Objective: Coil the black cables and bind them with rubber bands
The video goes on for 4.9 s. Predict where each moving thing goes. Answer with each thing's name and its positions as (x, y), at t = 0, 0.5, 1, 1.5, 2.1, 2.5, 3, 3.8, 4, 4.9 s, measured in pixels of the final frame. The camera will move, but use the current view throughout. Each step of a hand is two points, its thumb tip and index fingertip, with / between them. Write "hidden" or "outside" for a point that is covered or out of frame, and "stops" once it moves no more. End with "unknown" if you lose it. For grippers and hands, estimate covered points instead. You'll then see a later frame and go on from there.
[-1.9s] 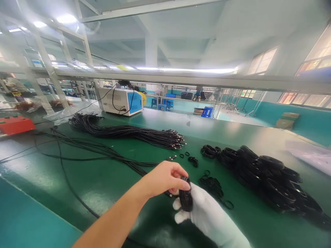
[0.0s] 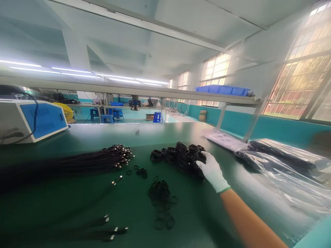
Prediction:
black cable: hidden hidden (122, 247) (130, 221) outside outside outside outside outside outside
right hand: (198, 161)/(201, 152) (201, 158)/(202, 156) outside (133, 227)/outside (131, 216)/(114, 229) outside outside outside outside outside

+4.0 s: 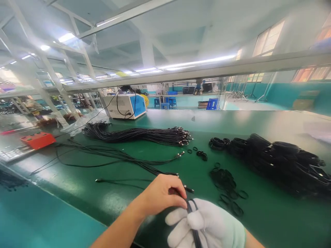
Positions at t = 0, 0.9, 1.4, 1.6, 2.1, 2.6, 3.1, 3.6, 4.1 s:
black cable: (193, 219) (188, 231) (194, 202) (196, 194) (185, 212) (188, 219) (193, 222) (187, 206) (191, 221)
left hand: (188, 202)/(186, 202) (179, 218)/(174, 220) (169, 196)/(173, 204) (172, 207)/(177, 214) (182, 206)/(176, 205) (177, 193)/(179, 199) (188, 204)/(185, 201) (179, 202)/(185, 199) (182, 216)/(187, 214)
right hand: (196, 225)/(185, 220) (184, 234)/(174, 233) (194, 189)/(182, 181) (195, 178)/(187, 173) (180, 203)/(174, 200) (182, 213)/(177, 215) (192, 211)/(179, 218) (185, 220)/(178, 234) (188, 240)/(176, 237)

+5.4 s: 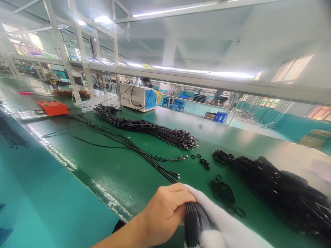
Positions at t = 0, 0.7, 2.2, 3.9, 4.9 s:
black cable: (194, 223) (195, 203) (255, 180) (208, 189) (193, 194)
left hand: (188, 204)/(202, 210) (186, 190)/(190, 189) (201, 188)/(200, 191) (187, 209)/(191, 213) (193, 216)/(193, 195)
right hand: (201, 212)/(188, 199) (191, 202)/(179, 198) (256, 169)/(240, 167) (203, 205)/(195, 189) (185, 202)/(189, 172)

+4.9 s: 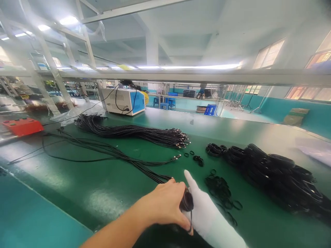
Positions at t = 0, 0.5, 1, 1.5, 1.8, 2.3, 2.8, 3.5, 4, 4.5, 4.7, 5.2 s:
black cable: (187, 200) (208, 193) (201, 194) (186, 190) (186, 189) (184, 192) (183, 193) (187, 185) hidden hidden hidden hidden
small bunch of loose black cables: (124, 158) (124, 158) (124, 158) (124, 158) (124, 158) (124, 158) (124, 158) (124, 158) (137, 166) (121, 164) (111, 159) (122, 160)
black rubber band: (191, 219) (194, 200) (200, 195) hidden hidden hidden hidden hidden hidden hidden hidden hidden
left hand: (186, 228)/(186, 203) (180, 205)/(183, 204) (186, 183)/(186, 174) (191, 184)/(188, 176) (186, 187)/(183, 189) (175, 187)/(183, 182) (175, 184)/(185, 180) (170, 173)/(173, 168) (177, 196)/(180, 192) (142, 171)/(144, 170) (127, 166)/(126, 162) (110, 176)/(112, 177)
right hand: (179, 211)/(181, 175) (212, 225)/(195, 192) (202, 214)/(185, 182) (186, 197)/(178, 182) (182, 203)/(179, 183) (184, 207)/(177, 189) (184, 199)/(174, 188) (186, 191)/(183, 181) (216, 146)/(218, 147) (178, 167)/(176, 161) (156, 178)/(154, 164) (168, 167)/(165, 168)

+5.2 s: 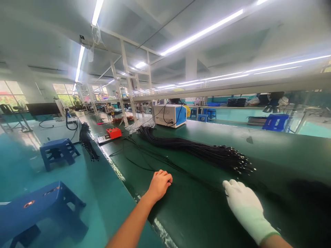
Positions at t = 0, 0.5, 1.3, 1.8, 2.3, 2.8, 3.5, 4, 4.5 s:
black cable: hidden (193, 214) (193, 214) (193, 214) (193, 214) (203, 226) hidden hidden hidden
small bunch of loose black cables: (178, 169) (193, 177) (196, 179) (197, 179) (200, 184) (194, 186) (193, 167) stops
left hand: (170, 181)/(172, 182) (184, 177)/(186, 177) (192, 189)/(195, 182) (198, 197)/(201, 183) (196, 189)/(198, 187) (206, 209)/(205, 204) (275, 244)/outside (268, 218)/(277, 225) outside
right hand: (232, 191)/(225, 190) (234, 210)/(231, 213) (226, 189)/(227, 187) (216, 203)/(218, 185) (242, 191)/(238, 183) (250, 202)/(246, 192) outside outside (329, 229)/(310, 231)

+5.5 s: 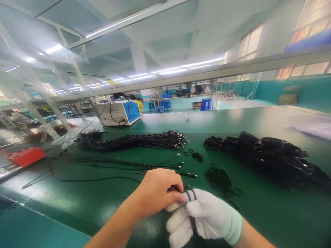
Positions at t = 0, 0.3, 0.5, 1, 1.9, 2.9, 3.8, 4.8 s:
black cable: (191, 210) (193, 204) (195, 194) (190, 216) (183, 226) (183, 196) (185, 225) (184, 223)
left hand: (184, 198)/(182, 197) (172, 186)/(177, 194) (166, 202)/(171, 205) (185, 202)/(183, 202) (173, 213)/(172, 215) (179, 209)/(175, 216) (178, 208)/(178, 206) (174, 219)/(181, 218)
right hand: (191, 210)/(174, 212) (197, 202)/(176, 194) (198, 181)/(186, 177) (191, 219)/(178, 219) (181, 232)/(175, 230) (176, 199)/(170, 196) (182, 215)/(169, 222) (177, 242)/outside

